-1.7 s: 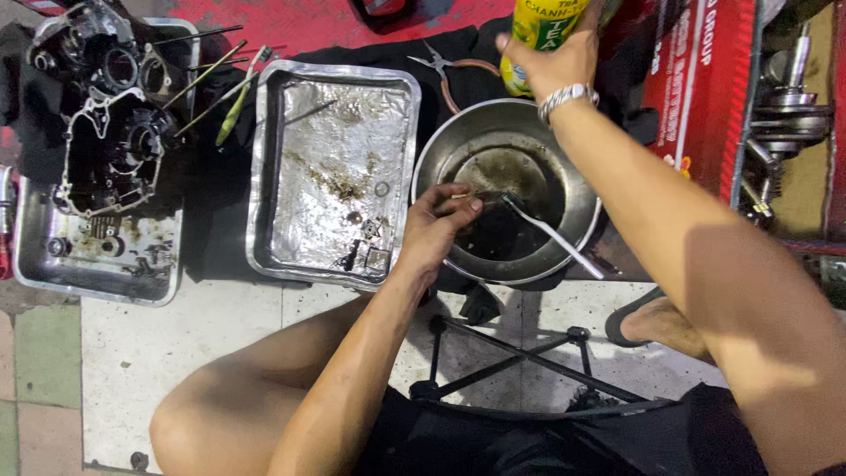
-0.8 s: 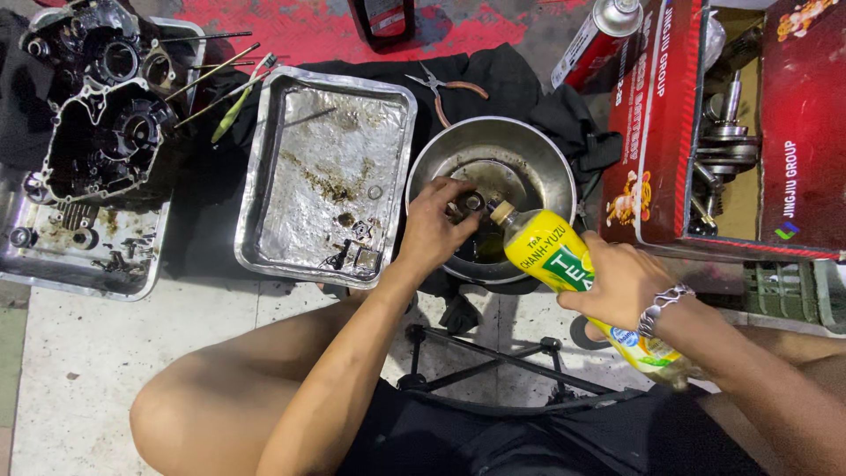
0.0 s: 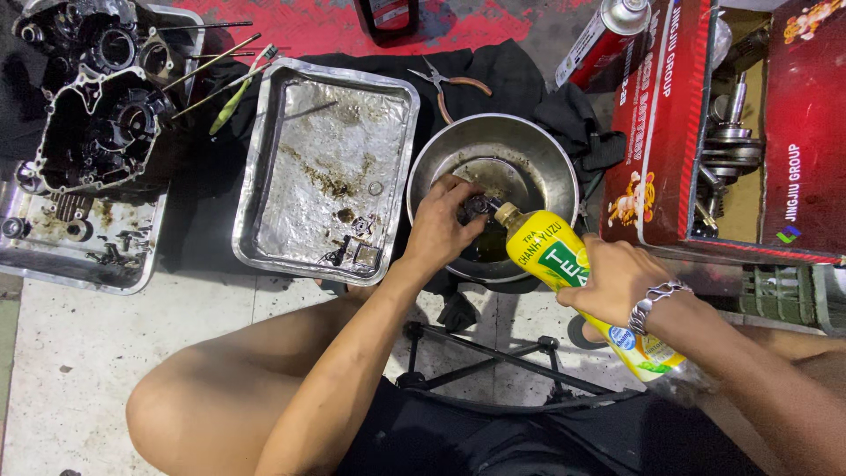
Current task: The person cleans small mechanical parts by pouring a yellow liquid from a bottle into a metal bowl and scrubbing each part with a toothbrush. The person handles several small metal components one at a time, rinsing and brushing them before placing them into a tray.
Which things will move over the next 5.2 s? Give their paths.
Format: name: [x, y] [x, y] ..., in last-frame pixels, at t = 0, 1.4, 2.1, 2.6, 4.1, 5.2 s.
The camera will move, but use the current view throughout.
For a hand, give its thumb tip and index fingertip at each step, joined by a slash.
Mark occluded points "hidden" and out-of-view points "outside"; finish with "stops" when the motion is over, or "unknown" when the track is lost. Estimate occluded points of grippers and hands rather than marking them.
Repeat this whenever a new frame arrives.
yellow tea bottle: [588, 288] [602, 258] [563, 41] [550, 107] stops
white and grey toothbrush: [492, 205] [492, 205] [492, 205] [492, 205] [517, 240] [532, 253]
left hand: [485, 220]/[480, 190] [480, 212]/[480, 192] [467, 225]/[466, 189] [480, 208]/[471, 188] [726, 95]/[730, 80] [380, 212]/[374, 197]
right hand: [563, 298]/[592, 267] [562, 261]/[602, 233] [521, 71]/[571, 30] [522, 96]/[581, 56] [572, 305]/[555, 283] [550, 325]/[541, 282]

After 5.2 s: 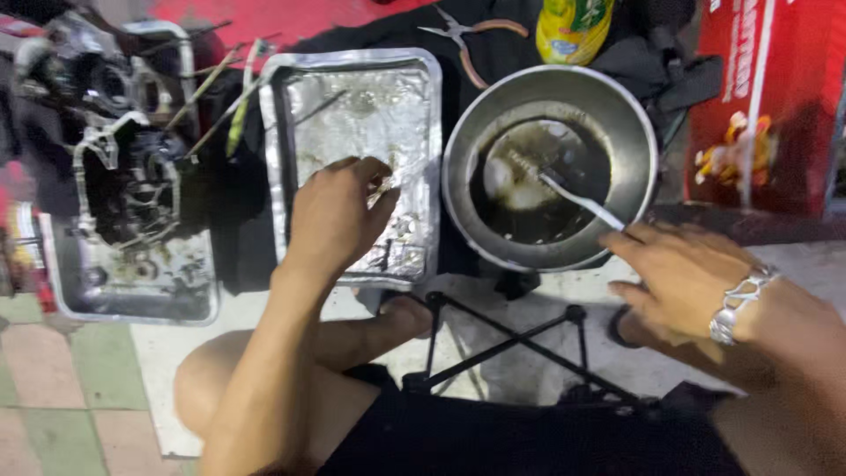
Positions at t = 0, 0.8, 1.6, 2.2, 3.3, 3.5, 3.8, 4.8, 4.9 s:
white and grey toothbrush: [588, 205] [594, 201] [595, 173] [583, 219] [544, 203] [547, 203] [544, 206] [557, 181] [551, 191]
small dark elongated metal part: [374, 238] [374, 238] hidden hidden [534, 152] [535, 153] [531, 153] [522, 169] [528, 155]
left hand: [399, 196]/[390, 178] [355, 196]/[348, 182] [423, 197]/[414, 185] [503, 202]/[502, 197] [517, 175]/[529, 161] stops
right hand: [616, 289]/[603, 237] [632, 249]/[624, 209] [610, 210]/[607, 176] [594, 241]/[597, 217] [570, 237]/[572, 203] [573, 230]/[576, 198] [565, 237]/[566, 206] [581, 213]/[584, 181] [574, 221]/[576, 189]

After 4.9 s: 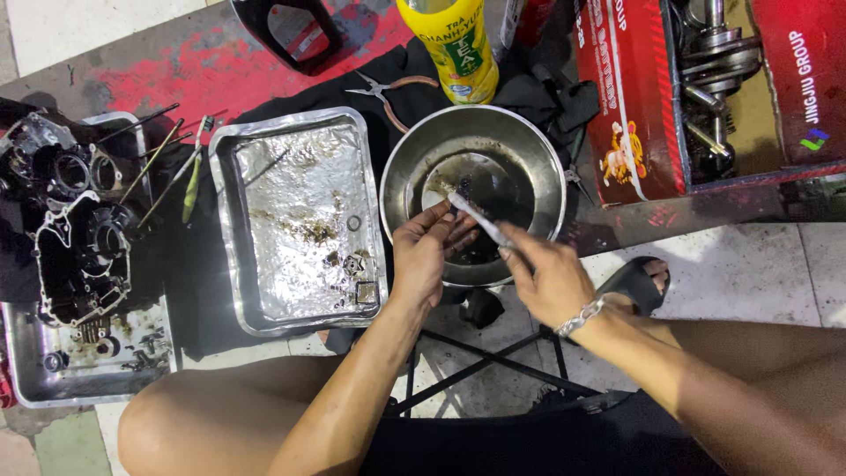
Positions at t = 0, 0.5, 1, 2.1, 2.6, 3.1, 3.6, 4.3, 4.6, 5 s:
white and grey toothbrush: [484, 222] [487, 222] [487, 219] [526, 225] [504, 228] [487, 235] [499, 222] [491, 213] [503, 206] [502, 207]
right hand: [506, 248]/[503, 218] [509, 250]/[506, 219] [510, 247]/[508, 218] [543, 245]/[543, 232] [523, 257]/[523, 227] [514, 261]/[510, 230] [514, 246]/[514, 217] [508, 247]/[508, 223] [517, 243]/[518, 220] [518, 243]/[518, 222]

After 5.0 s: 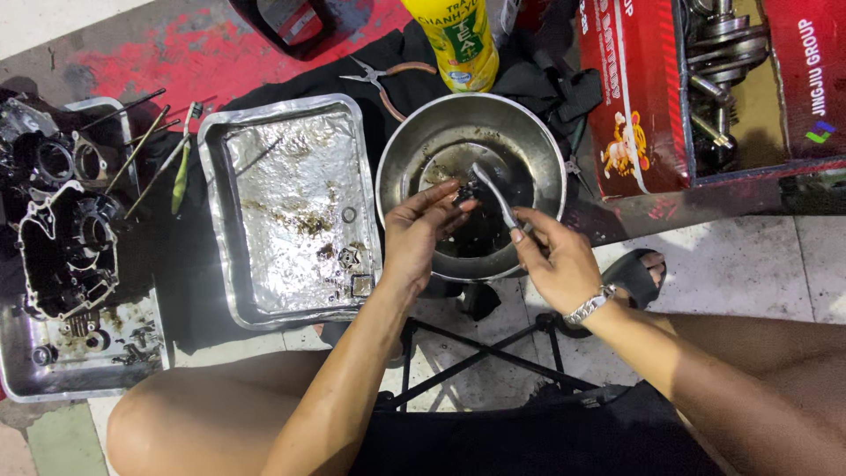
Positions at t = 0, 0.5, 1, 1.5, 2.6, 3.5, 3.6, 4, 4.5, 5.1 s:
white and grey toothbrush: [501, 200] [500, 206] [498, 216] [486, 224] [486, 214] [503, 222] [504, 223] [496, 227] [494, 221] [504, 214]
small dark elongated metal part: [465, 193] [462, 196] [468, 211] [448, 206] [455, 207] [466, 185] [455, 179] [502, 154] hidden hidden
left hand: [447, 204]/[455, 184] [452, 200]/[448, 182] [459, 204]/[459, 186] [452, 201]/[447, 180] [438, 202]/[448, 192] [454, 187]/[451, 164] [433, 176]/[437, 155] [523, 158]/[516, 131] [655, 90]/[643, 61] [330, 243]/[330, 237]

